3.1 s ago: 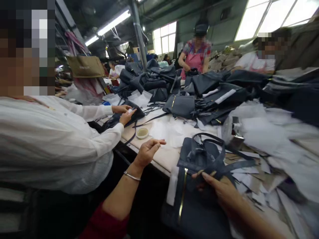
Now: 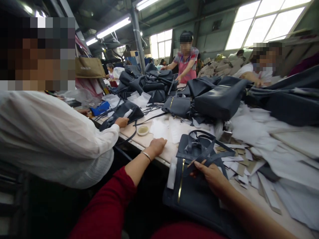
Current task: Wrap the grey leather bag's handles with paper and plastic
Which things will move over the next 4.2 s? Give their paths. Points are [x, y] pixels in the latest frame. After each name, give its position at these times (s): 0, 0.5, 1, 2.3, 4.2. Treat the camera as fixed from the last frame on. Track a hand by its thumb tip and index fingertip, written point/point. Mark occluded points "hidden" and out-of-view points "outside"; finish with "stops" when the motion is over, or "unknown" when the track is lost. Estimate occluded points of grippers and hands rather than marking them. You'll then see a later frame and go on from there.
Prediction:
translucent plastic sleeve: [167, 133] [164, 139] [146, 231] [180, 187] [178, 174]
left hand: [164, 146]/[166, 144] [158, 155]/[158, 157] [151, 231]/[142, 233] [191, 164]/[190, 165] [180, 153]/[179, 162]
right hand: [194, 161]/[191, 170] [195, 161]/[192, 169] [195, 161]/[191, 169] [192, 171]/[192, 178] [187, 163]/[183, 165]

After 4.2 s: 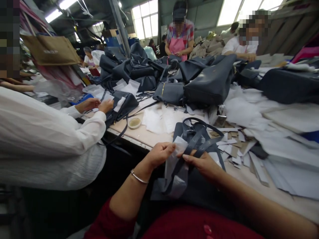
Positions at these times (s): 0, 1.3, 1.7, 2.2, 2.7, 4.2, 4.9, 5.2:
grey leather bag with gold zipper: [195, 163] [206, 173] [206, 175] [205, 175] [205, 175] [204, 175] [214, 162] [204, 157]
translucent plastic sleeve: [174, 167] [180, 178] [180, 179] [181, 179] [182, 179] [182, 178] [183, 180] [183, 181]
left hand: [175, 145]/[174, 154] [191, 159]/[186, 158] [192, 161]/[187, 160] [195, 163]/[193, 161] [197, 166]/[193, 155] [195, 164]/[189, 159] unknown
right hand: [183, 155]/[179, 157] [209, 140]/[204, 142] [211, 139]/[208, 142] [212, 141]/[209, 143] [213, 141]/[209, 142] [227, 134]/[210, 142] [218, 152]/[198, 166] [206, 149]/[187, 160]

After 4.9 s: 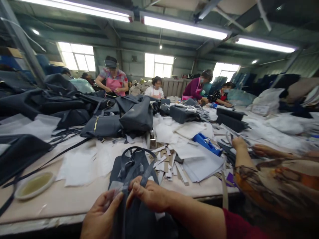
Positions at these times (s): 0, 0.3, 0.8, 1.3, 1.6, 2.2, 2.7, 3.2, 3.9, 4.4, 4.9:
grey leather bag with gold zipper: [137, 199] [131, 197] [131, 221] [135, 217] [133, 220] [135, 217] [134, 217] [135, 221] [134, 198] [137, 181] [130, 226]
right hand: [134, 188]/[125, 215] [130, 187]/[115, 213] [134, 186]/[124, 204] [141, 172]/[128, 185] [138, 176]/[126, 188] [131, 195]/[118, 200] [146, 159]/[133, 167] [139, 156]/[124, 166] [121, 175]/[111, 182] [124, 189]/[107, 185] [121, 182]/[112, 180]

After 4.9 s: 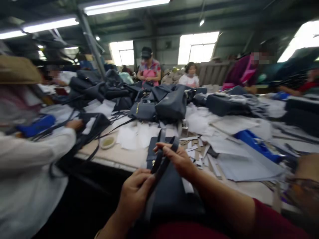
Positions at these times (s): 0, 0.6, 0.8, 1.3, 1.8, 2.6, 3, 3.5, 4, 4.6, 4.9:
grey leather bag with gold zipper: [169, 179] [168, 187] [167, 184] stops
translucent plastic sleeve: [150, 199] [147, 213] [148, 209] [145, 207] [147, 208] [144, 208] [147, 204] [149, 199] [153, 191] [148, 188] [144, 191]
left hand: [155, 177]/[158, 181] [153, 189]/[156, 191] [154, 189]/[156, 191] [150, 179]/[150, 181] [155, 179]/[156, 183] [153, 182]/[157, 182] [155, 181]/[158, 180] [159, 177]/[162, 178] [160, 174]/[161, 174] [125, 234]/[128, 230] outside
right hand: [164, 148]/[156, 146] [169, 149]/[163, 142] [167, 154]/[161, 147] [158, 192]/[156, 182] [154, 182]/[161, 189] [159, 148]/[158, 152] [166, 147]/[158, 155] [157, 171]/[152, 172] [156, 192]/[150, 180] [167, 144]/[167, 144] [159, 154]/[158, 155]

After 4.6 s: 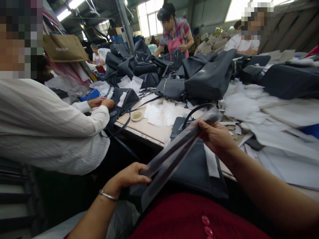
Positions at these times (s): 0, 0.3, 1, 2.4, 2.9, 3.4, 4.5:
translucent plastic sleeve: [172, 156] [167, 158] [165, 167] [176, 152] [174, 151] [171, 159] [178, 146]
left hand: [150, 182]/[152, 180] [139, 198]/[137, 191] [177, 148]/[179, 151] [181, 138]/[180, 142] [183, 153]/[181, 159] [185, 143]/[185, 151] [184, 150]/[183, 156]
right hand: [199, 120]/[199, 121] [187, 129]/[185, 130] [171, 157]/[171, 161] [183, 135]/[180, 138] [186, 129]/[188, 130] [182, 133]/[183, 137] [180, 133]/[179, 134]

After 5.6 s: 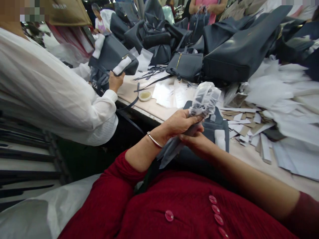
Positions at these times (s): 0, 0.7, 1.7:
left hand: [206, 115]/[202, 123] [194, 127]/[192, 135] [193, 127]/[191, 136]
right hand: [180, 136]/[177, 127] [189, 117]/[187, 118] [194, 114]/[194, 115]

